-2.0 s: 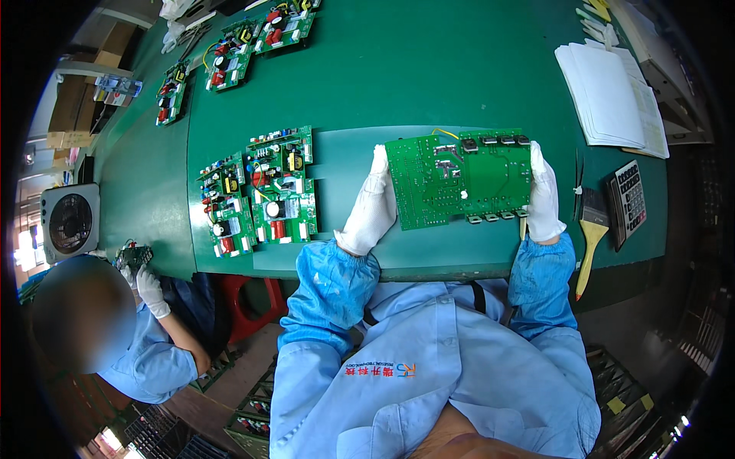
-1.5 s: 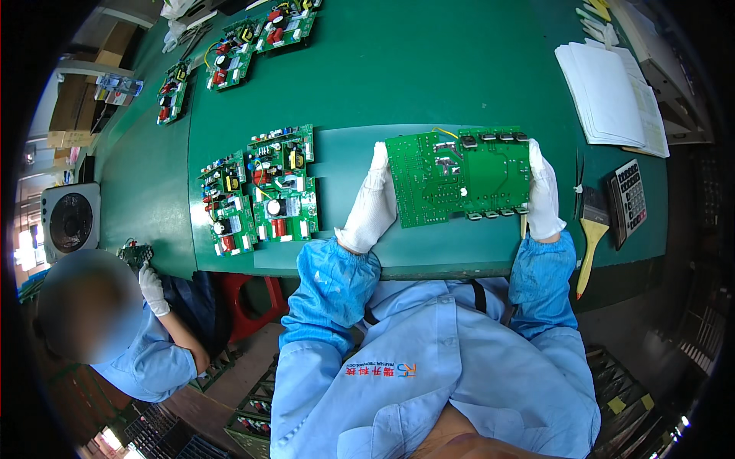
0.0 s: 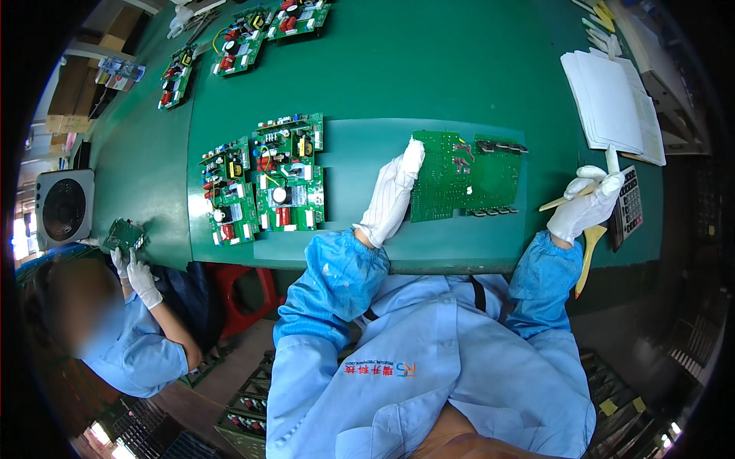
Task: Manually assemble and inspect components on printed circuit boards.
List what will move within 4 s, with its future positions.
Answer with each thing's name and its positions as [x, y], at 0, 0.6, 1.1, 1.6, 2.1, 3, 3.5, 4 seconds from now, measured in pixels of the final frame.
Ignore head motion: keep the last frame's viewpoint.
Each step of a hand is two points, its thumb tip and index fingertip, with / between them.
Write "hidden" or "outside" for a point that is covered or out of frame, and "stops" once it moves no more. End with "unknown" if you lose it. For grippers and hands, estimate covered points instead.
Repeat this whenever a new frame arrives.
large green circuit board: [467, 176] [462, 188] [464, 201] [457, 211] [451, 215] stops
scraper blade with yellowish handle: [568, 199] [567, 209] [566, 217] [467, 201] [458, 201] [451, 201] stops
left hand: [413, 151]/[422, 158] [397, 138]/[438, 153] [400, 148]/[438, 160] [428, 160]/[443, 173] [434, 165]/[437, 181] [426, 155]/[442, 178] [427, 160]/[438, 178] [431, 159]/[443, 178]
right hand: [617, 176]/[610, 151] [545, 206]/[544, 177] [586, 184]/[587, 164] [474, 211]/[462, 177] [470, 207]/[458, 176] stops

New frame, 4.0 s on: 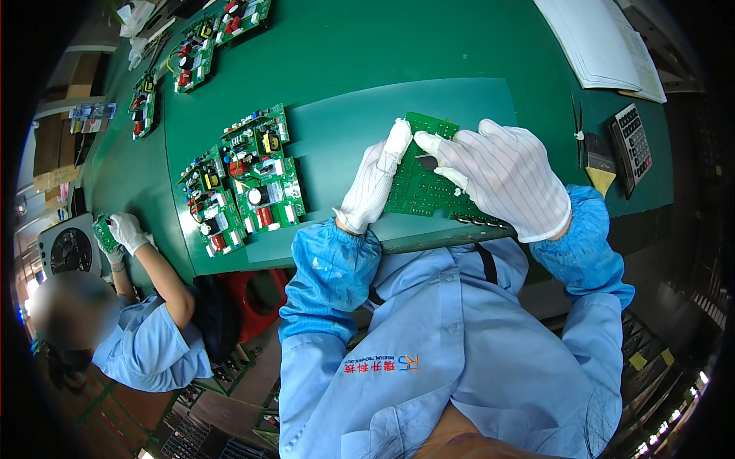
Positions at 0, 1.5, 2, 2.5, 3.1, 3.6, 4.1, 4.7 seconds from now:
large green circuit board: [436, 184] [433, 184] [433, 184] [440, 174] [437, 166] [450, 169] stops
scraper blade with yellowish handle: [434, 165] [438, 165] [439, 165] [437, 159] [434, 150] [419, 133] stops
left hand: [401, 126]/[424, 144] [396, 135]/[410, 136] [398, 141]/[409, 133] [397, 135]/[413, 133] [390, 128]/[411, 135] [384, 118]/[409, 141] [396, 147]/[403, 119] [397, 153]/[403, 119]
right hand: [452, 169]/[437, 141] [450, 181]/[459, 154] [449, 176]/[451, 148] [451, 173]/[461, 152] [451, 154]/[453, 146] [436, 128]/[442, 116] [432, 131]/[438, 115] [430, 127]/[436, 113]

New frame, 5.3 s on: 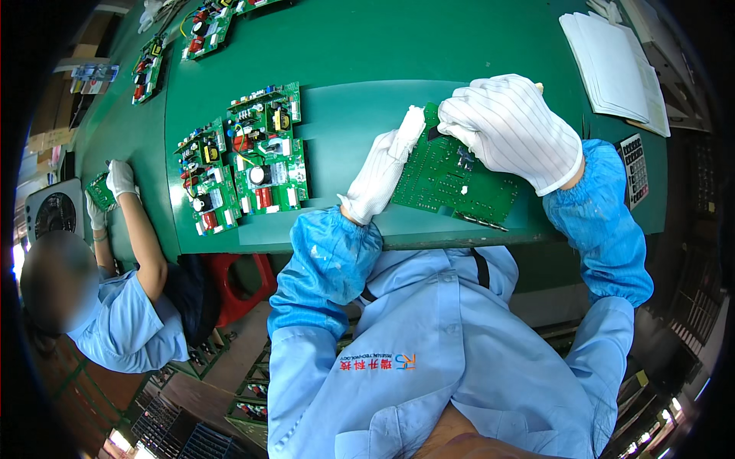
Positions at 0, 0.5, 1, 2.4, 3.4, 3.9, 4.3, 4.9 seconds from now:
scraper blade with yellowish handle: [435, 133] [435, 135] [435, 135] [455, 247] [452, 245] stops
left hand: [409, 151]/[420, 112] [408, 149]/[416, 115] [410, 129]/[422, 120] [389, 204]/[434, 201] [386, 212]/[421, 202] [387, 214]/[424, 202] stops
right hand: [450, 131]/[460, 118] [450, 132]/[460, 119] [454, 133]/[459, 121] [459, 261]/[461, 235] [460, 259]/[459, 236] [462, 256]/[460, 234] stops

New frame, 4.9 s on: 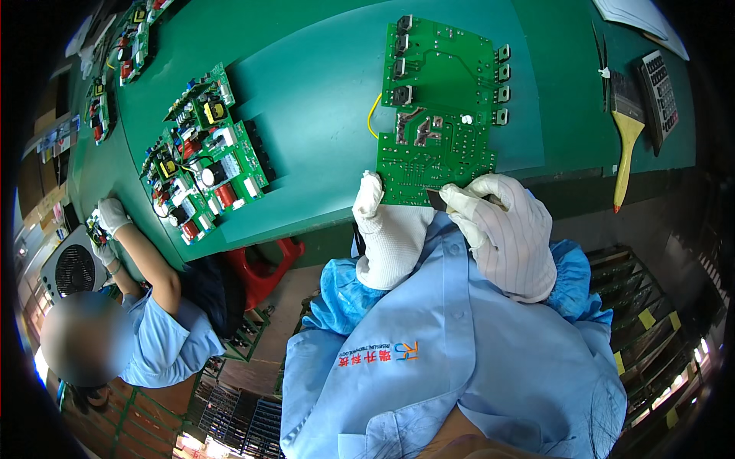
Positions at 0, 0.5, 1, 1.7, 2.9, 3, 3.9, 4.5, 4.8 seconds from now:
large green circuit board: [441, 110] [440, 109] [439, 108] [432, 112] [391, 118] [391, 118] [388, 121] [425, 105] [422, 92]
scraper blade with yellowish handle: [444, 203] [444, 202] [497, 169] [546, 72] [525, 116] [524, 116] [519, 116] [542, 95] [550, 88]
left hand: [356, 179]/[403, 150] [354, 175]/[402, 150] [354, 172]/[403, 149] [332, 71]/[339, 46] [330, 68]/[348, 51] [332, 68]/[352, 52] [335, 69]/[354, 50] [330, 80]/[341, 56] [285, 62]/[359, 46]
right hand: [461, 215]/[453, 191] [458, 217]/[450, 192] [501, 177]/[495, 144] [549, 82]/[538, 60] [403, 110]/[398, 90] [401, 107]/[398, 86] [398, 110]/[386, 88] [538, 46]/[543, 22] [536, 55]/[512, 50]

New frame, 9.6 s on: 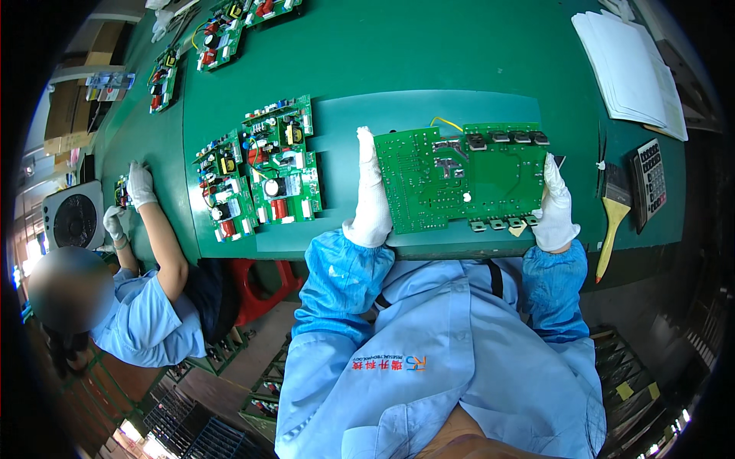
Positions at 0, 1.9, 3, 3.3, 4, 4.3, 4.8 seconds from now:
scraper blade with yellowish handle: [539, 202] [537, 202] [536, 206] [536, 208] [536, 208] [537, 206] [547, 171]
right hand: [549, 161]/[526, 148] [547, 155]/[527, 141] [545, 162]/[519, 150] [544, 159]/[521, 147] [543, 162]/[518, 152] [546, 163]/[522, 150] [540, 165]/[508, 151]

